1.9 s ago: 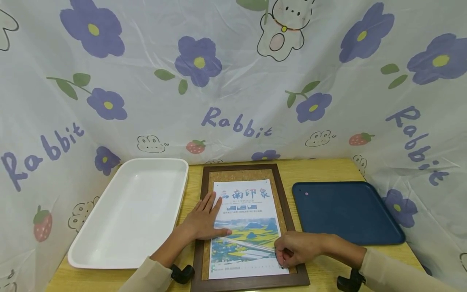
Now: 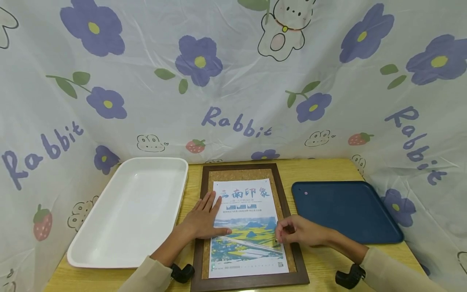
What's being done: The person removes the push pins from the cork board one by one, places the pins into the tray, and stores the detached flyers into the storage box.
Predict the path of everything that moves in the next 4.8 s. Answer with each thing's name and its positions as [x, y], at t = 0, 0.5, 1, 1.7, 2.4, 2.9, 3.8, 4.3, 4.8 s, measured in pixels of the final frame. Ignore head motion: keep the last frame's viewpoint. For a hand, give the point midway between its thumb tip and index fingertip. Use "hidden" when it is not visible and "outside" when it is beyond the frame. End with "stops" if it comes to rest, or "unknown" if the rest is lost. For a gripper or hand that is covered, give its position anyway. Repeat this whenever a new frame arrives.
dark push pin: [277, 242] [277, 230] [282, 219] [293, 209] [302, 204] [307, 201] stops
right hand: [272, 238] [273, 227] [277, 217] [287, 207] [295, 203] [300, 201] [301, 200] [302, 198] [289, 199]

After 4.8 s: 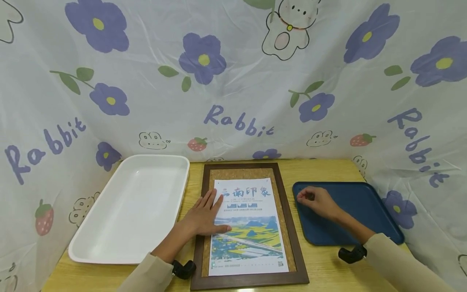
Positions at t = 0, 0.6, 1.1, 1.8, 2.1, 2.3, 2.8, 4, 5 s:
right hand: [290, 199] [271, 205] [254, 214] [232, 233] [225, 240] [220, 246] [211, 255] [209, 259] [210, 259]

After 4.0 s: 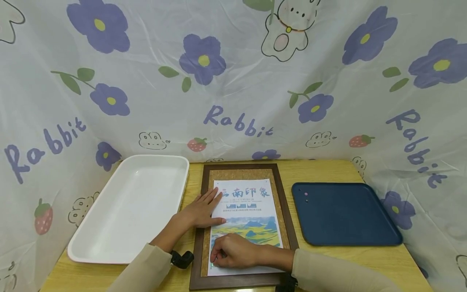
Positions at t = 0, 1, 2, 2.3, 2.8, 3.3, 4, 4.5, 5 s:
light green push pin: [212, 264] [212, 265] [217, 262] [221, 257] [229, 247] [237, 236] [248, 225] [257, 219] [267, 212]
right hand: [208, 259] [209, 259] [214, 257] [218, 252] [225, 243] [233, 233] [243, 223] [252, 216] [262, 210]

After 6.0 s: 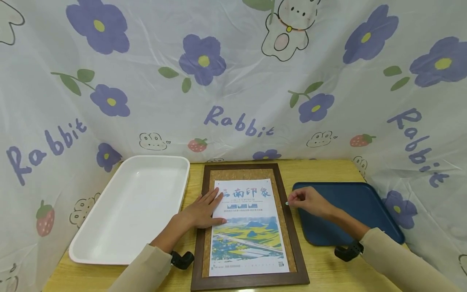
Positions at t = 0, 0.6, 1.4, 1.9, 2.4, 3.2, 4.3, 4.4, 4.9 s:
light green push pin: [287, 204] [297, 200] [309, 197] [313, 198] [313, 198] hidden [313, 198] stops
right hand: [281, 202] [291, 199] [303, 197] [307, 197] [306, 198] [291, 190] [264, 200] stops

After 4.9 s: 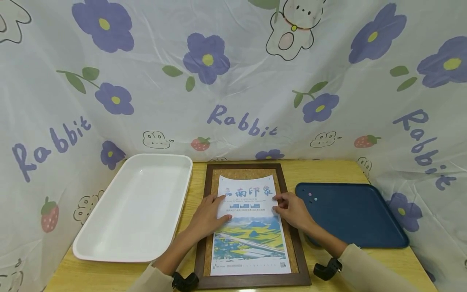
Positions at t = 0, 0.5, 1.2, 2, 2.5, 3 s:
landscape flyer: [249, 223] [249, 223] [246, 214] [212, 196] [184, 189] [163, 191]
left hand: [222, 204] [222, 212] [219, 202] [187, 183] [160, 176] [141, 178]
right hand: [266, 203] [265, 212] [263, 202] [231, 184] [208, 178] [185, 181]

